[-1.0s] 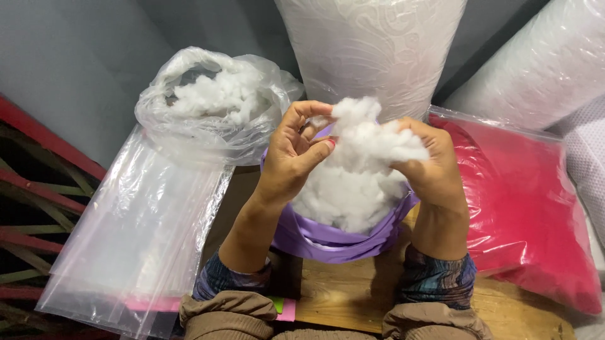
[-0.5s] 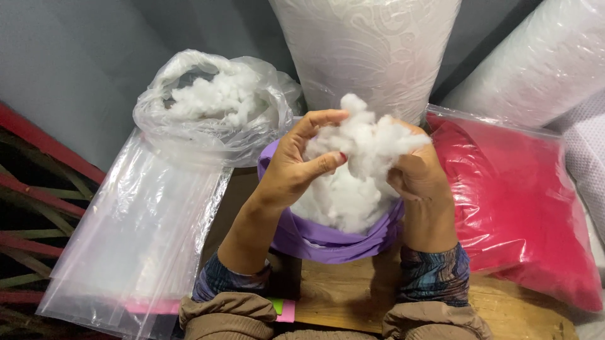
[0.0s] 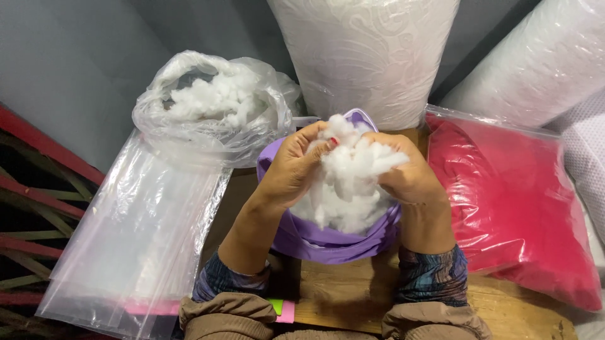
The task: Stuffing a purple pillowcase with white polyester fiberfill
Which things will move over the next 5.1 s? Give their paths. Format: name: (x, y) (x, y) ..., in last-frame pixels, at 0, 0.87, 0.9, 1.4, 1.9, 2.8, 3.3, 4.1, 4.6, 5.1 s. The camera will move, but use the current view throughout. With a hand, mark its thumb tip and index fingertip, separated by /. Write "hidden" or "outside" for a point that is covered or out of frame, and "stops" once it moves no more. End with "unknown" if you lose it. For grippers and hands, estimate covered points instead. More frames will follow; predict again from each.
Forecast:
clump of white fiberfill: (357, 154) (372, 145) (369, 144) (373, 152) (368, 157) (367, 173) (304, 138) (322, 137) (336, 144) (338, 147)
left hand: (339, 135)/(345, 127) (342, 138)/(344, 136) (342, 138)/(345, 135) (335, 141)/(337, 134) (350, 152)/(348, 156) (342, 176)/(357, 154) (323, 143)/(322, 120) (325, 140)/(330, 108) (337, 152)/(346, 115) (337, 159)/(354, 122)
right hand: (367, 175)/(364, 161) (381, 176)/(378, 153) (376, 174)/(374, 152) (399, 178)/(395, 164) (369, 175)/(378, 165) (370, 182)/(372, 165) (356, 182)/(347, 170) (314, 248)/(303, 225) (351, 170)/(364, 110) (355, 151)/(354, 121)

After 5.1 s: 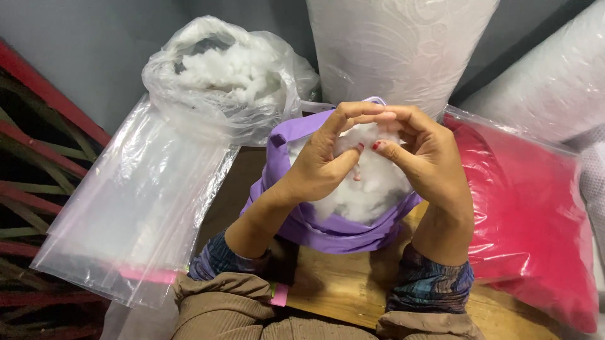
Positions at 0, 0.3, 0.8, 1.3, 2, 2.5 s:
clump of white fiberfill: (357, 138) (342, 122) (325, 118) (349, 131) (373, 140) (341, 149)
left hand: (354, 151)/(380, 113) (346, 123)/(351, 93) (328, 122)/(328, 82) (332, 149)/(345, 76) (336, 138)/(360, 109) (331, 180)/(334, 151)
right hand: (374, 145)/(377, 113) (408, 137)/(416, 114) (333, 187)/(320, 167) (391, 164)/(390, 152) (406, 152)/(415, 138) (336, 180)/(340, 149)

